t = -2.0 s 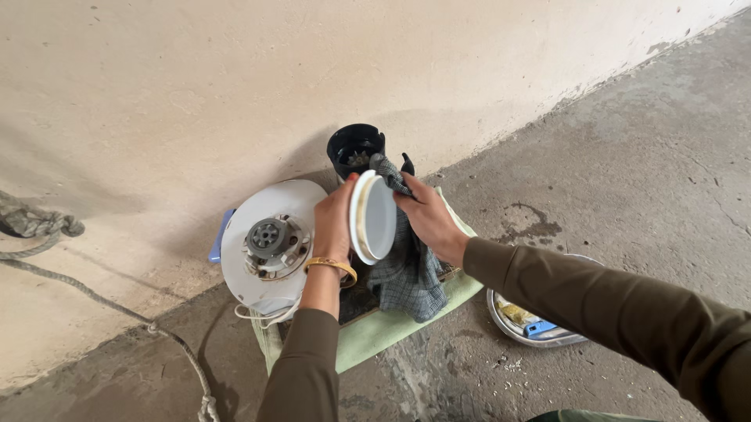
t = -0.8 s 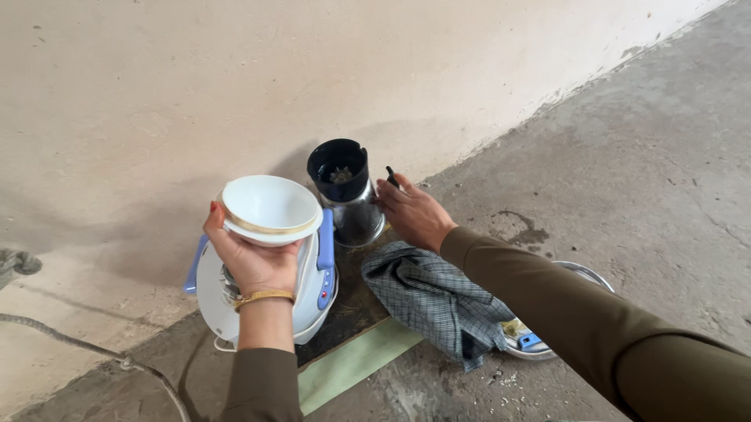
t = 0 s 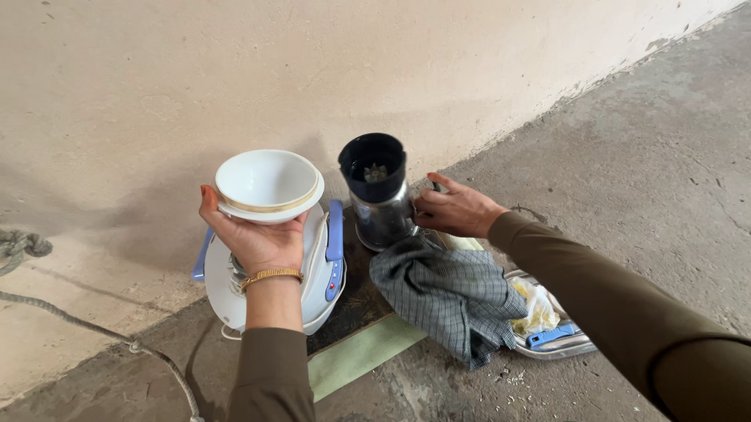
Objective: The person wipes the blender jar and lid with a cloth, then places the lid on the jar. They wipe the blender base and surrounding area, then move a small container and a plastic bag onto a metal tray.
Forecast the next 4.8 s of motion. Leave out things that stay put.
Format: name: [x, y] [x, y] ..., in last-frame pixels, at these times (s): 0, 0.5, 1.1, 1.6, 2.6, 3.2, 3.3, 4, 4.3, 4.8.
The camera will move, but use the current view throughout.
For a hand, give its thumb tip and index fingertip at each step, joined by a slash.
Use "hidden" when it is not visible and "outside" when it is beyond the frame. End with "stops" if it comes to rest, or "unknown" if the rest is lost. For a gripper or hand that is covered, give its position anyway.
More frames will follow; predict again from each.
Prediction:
white domed blender lid: [269, 186] [271, 187] [267, 186] [273, 184] [285, 178] [301, 166] [326, 176] [349, 189] [369, 184] [371, 180]
steel blender jar with black handle: [379, 193] [404, 144] [372, 166] [360, 175] [334, 146] stops
grey checked cloth: [446, 294] [446, 294] [446, 294] [446, 294] [446, 294] [428, 268] [426, 262] [441, 273] [407, 276] [410, 283]
left hand: [200, 195]/[238, 162] [204, 193]/[240, 163] [199, 200]/[239, 167] [213, 201]/[247, 169] [222, 190]/[257, 162] [268, 180]/[288, 158] [291, 183]/[301, 168] [317, 184]/[322, 177] [342, 176]/[353, 178] [340, 174]/[352, 176]
right hand: [435, 217]/[416, 220] [425, 208]/[428, 193] [430, 132]/[417, 158] [417, 152]/[404, 170] [343, 227]/[360, 157] [422, 204]/[416, 184] [415, 183]/[411, 173] [412, 235]/[405, 216] [392, 207]/[398, 184] [395, 266]/[373, 237]

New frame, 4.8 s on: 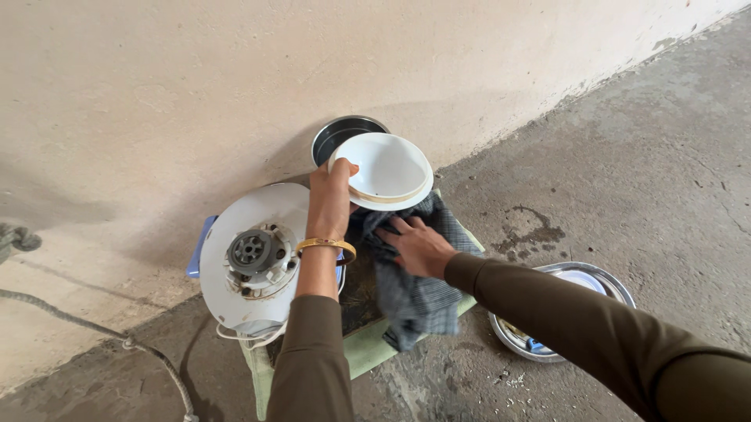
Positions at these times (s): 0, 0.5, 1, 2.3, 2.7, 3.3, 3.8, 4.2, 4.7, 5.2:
white domed blender lid: [381, 171] [389, 166] [391, 155] [359, 172] [383, 230] [380, 227] [382, 232] [385, 228] [384, 230] [376, 215]
grey checked cloth: [417, 278] [412, 257] [423, 278] [427, 214] [397, 167] [395, 152] [414, 189] [420, 190] [412, 178] [418, 284]
left hand: [350, 163]/[362, 166] [357, 155]/[369, 162] [349, 158]/[356, 180] [318, 168]/[323, 178] [354, 200]/[356, 202] [356, 195]/[355, 180] [355, 198]/[359, 201] [352, 200]/[359, 200] [353, 201]/[357, 201] [353, 186]/[364, 175]
right hand: [402, 260]/[379, 229] [414, 218]/[409, 187] [400, 237]/[385, 223] [449, 162]/[443, 133] [401, 175]/[398, 147] [387, 169]/[399, 127] [410, 193]/[388, 189] [411, 196]/[391, 198] [395, 184]/[401, 189] [389, 239]/[393, 212]

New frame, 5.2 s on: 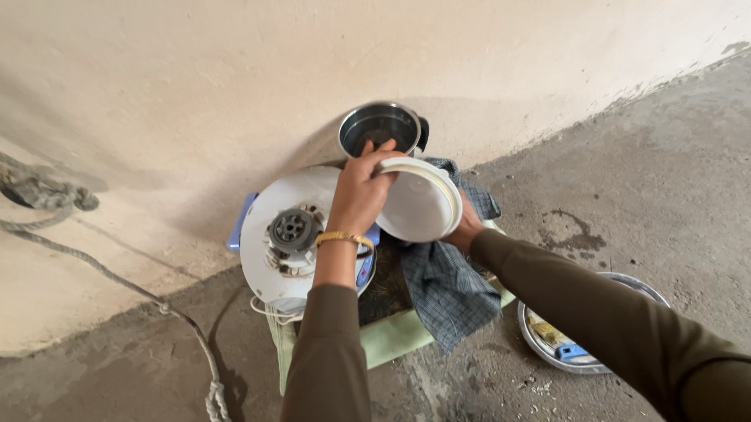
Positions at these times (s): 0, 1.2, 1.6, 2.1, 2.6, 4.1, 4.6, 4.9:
white domed blender lid: [417, 200] [400, 119] [396, 142] [399, 118] [378, 125] [381, 130] [396, 131] [397, 128]
grey checked cloth: [448, 275] [463, 261] stops
left hand: [397, 169]/[408, 159] [382, 121]/[345, 89] [346, 129]/[331, 102] [358, 133]/[348, 116] [351, 147]/[347, 135] [363, 160]/[345, 135] [373, 162]/[350, 131] [363, 164]/[354, 148]
right hand: [422, 227]/[427, 200] [443, 116]/[425, 106] [404, 179]/[394, 110] [399, 168]/[399, 84] [371, 173]/[368, 98] [371, 166]/[370, 100] [426, 139]/[458, 78] [419, 254]/[446, 188]

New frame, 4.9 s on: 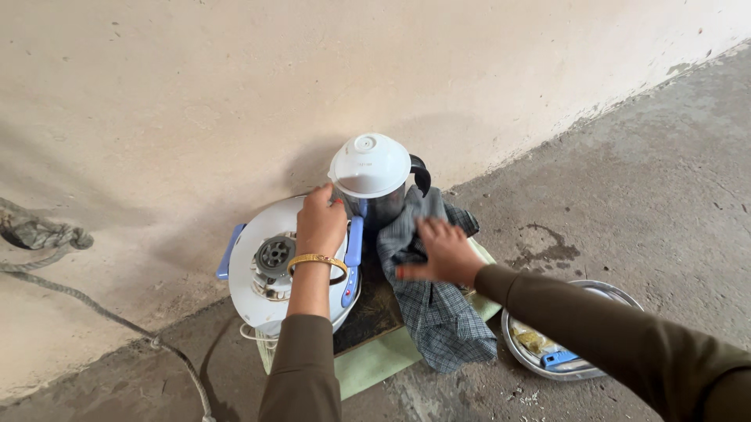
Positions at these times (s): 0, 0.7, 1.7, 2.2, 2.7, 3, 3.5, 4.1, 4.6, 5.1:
grey checked cloth: [433, 282] [443, 339] [433, 323] outside outside outside [283, 310] [290, 288] [296, 274] [193, 351]
left hand: [337, 197]/[329, 182] [371, 241]/[351, 213] [378, 250]/[350, 194] [350, 350]/[328, 259] [378, 368]/[342, 285] [337, 316]/[286, 274] [333, 309]/[293, 267] [348, 319]/[292, 268] [353, 318]/[290, 268] [343, 306]/[276, 277]
right hand: [398, 277]/[419, 213] [399, 304]/[389, 267] [410, 215]/[380, 185] [406, 294]/[376, 250] [443, 327]/[424, 263] [356, 254]/[333, 202] [306, 222]/[294, 206] [315, 216]/[291, 207] [302, 207]/[286, 199] [234, 232]/[234, 224]

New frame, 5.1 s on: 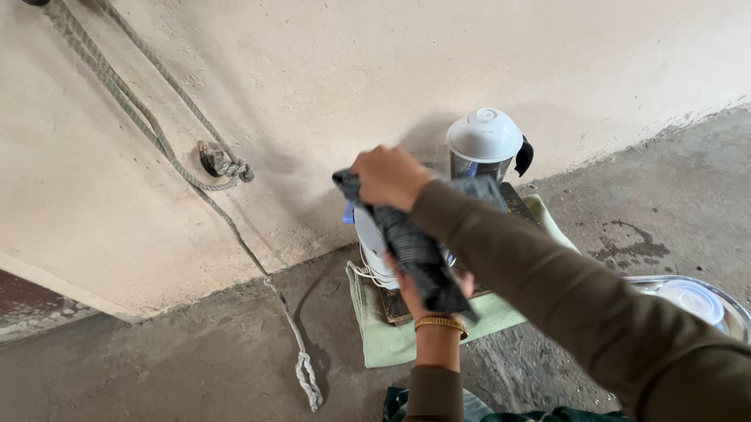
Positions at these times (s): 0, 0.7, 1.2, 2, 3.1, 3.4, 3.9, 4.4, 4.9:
grey checked cloth: [413, 240] [441, 263] [463, 270] [460, 292] [457, 301] [505, 324] [516, 273] [545, 253] [526, 251]
left hand: [459, 265]/[399, 233] [404, 269]/[368, 240] [419, 256]/[373, 228] [435, 248]/[415, 216] [436, 251]/[433, 225] [435, 248]/[432, 223] [443, 238]/[442, 208] [491, 287]/[475, 247] [499, 259]/[489, 230]
right hand: [374, 185]/[370, 181] [405, 231]/[378, 227] [453, 262]/[418, 244] [459, 269]/[459, 239] [452, 277]/[451, 244] [502, 268]/[484, 244] [497, 282]/[480, 255] [523, 248]/[508, 229] [540, 224]/[531, 199]

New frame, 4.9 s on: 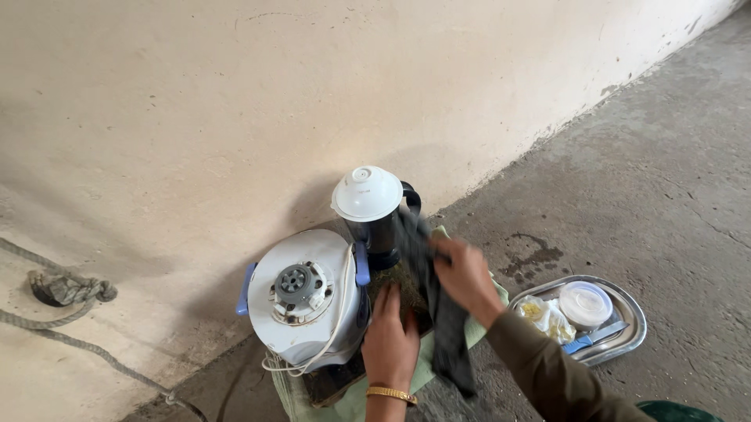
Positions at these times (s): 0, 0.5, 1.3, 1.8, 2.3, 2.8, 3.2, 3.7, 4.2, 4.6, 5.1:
grey checked cloth: [434, 293] [378, 210] [378, 202] [389, 212] [401, 214] [401, 231] [400, 249] [401, 222] [396, 228] [407, 231] [396, 235]
left hand: [408, 312]/[392, 283] [351, 229]/[329, 186] [385, 219]/[340, 191] [372, 222]/[340, 187] [380, 227]/[338, 185] [375, 223]/[342, 187] [373, 220]/[342, 186] [384, 233]/[341, 187] [386, 229]/[341, 176] [390, 227]/[345, 179] [391, 219]/[345, 181]
right hand: [440, 263]/[427, 240] [377, 211]/[371, 169] [380, 199]/[350, 179] [417, 233]/[379, 218] [405, 200]/[397, 169] [402, 238]/[391, 209] [392, 231]/[368, 209] [385, 188]/[395, 169] [394, 206]/[400, 184] [400, 181]/[397, 167] [406, 212]/[406, 189]

